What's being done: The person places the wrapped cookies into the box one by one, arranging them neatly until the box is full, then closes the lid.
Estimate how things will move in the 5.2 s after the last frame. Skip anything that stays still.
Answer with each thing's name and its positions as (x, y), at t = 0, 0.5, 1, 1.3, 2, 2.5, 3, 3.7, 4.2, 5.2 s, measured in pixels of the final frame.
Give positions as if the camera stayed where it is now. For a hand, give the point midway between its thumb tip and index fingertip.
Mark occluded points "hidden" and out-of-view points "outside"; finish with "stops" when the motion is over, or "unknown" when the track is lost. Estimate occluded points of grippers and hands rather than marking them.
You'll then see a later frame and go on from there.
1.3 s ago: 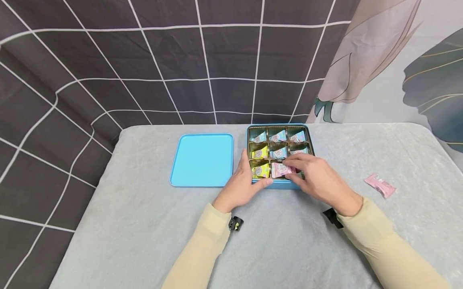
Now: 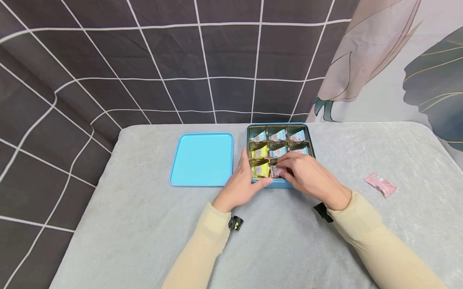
right hand: (281, 171) (282, 169) (284, 169) (286, 170) (286, 170) (291, 168) (304, 165) (333, 164) (348, 163) (369, 167)

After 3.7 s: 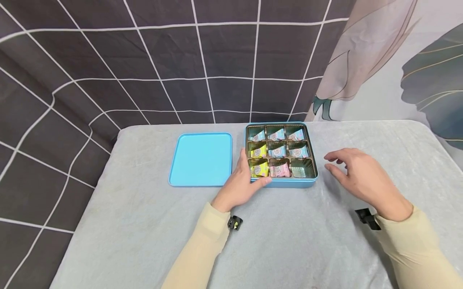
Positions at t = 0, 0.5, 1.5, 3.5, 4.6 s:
pink wrapped cookie: hidden hidden hidden (373, 174) (370, 160)
right hand: (331, 163) (347, 162) (368, 166) (378, 173) (370, 156)

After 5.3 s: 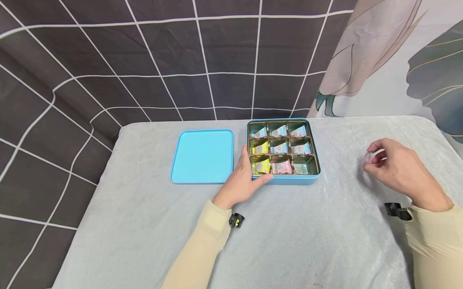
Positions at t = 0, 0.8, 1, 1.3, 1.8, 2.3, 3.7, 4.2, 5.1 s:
pink wrapped cookie: (373, 157) (363, 159) (362, 158) (363, 152) (358, 150) (350, 151) (331, 155) (323, 158) (313, 162)
right hand: (372, 160) (372, 161) (370, 160) (371, 155) (370, 153) (362, 154) (341, 158) (332, 160) (320, 163)

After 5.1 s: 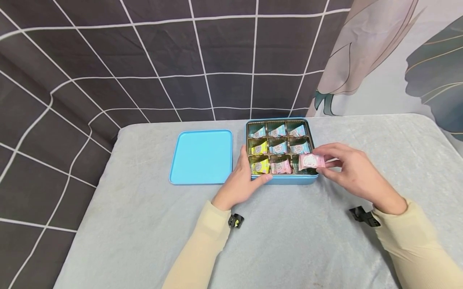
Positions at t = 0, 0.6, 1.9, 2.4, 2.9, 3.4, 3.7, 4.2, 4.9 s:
pink wrapped cookie: (312, 161) (306, 163) (301, 166) stops
right hand: (319, 163) (312, 164) (306, 165) (304, 166) (306, 163) (307, 165) (308, 164) (311, 164) (311, 167)

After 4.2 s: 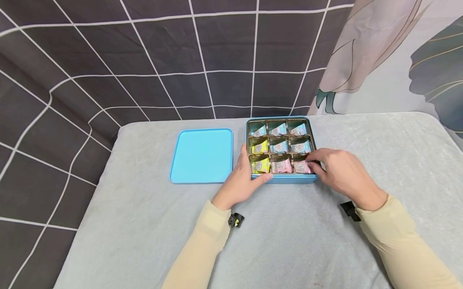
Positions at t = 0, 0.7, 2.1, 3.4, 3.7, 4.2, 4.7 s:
right hand: (312, 163) (312, 167) (307, 155) (246, 156) (230, 162) (218, 168) (218, 168)

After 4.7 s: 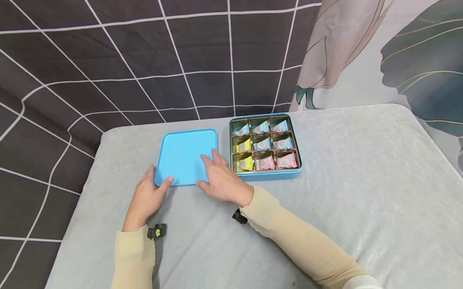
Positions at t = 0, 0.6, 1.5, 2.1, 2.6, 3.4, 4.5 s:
blue square tin lid: (187, 157) (187, 157) (181, 157) (183, 148) (188, 138) (201, 120) (223, 103)
left hand: (161, 171) (163, 172) (147, 168) (150, 164) (159, 156) (176, 137) (186, 118)
right hand: (201, 168) (204, 170) (207, 158) (212, 142) (222, 137) (242, 117) (270, 101)

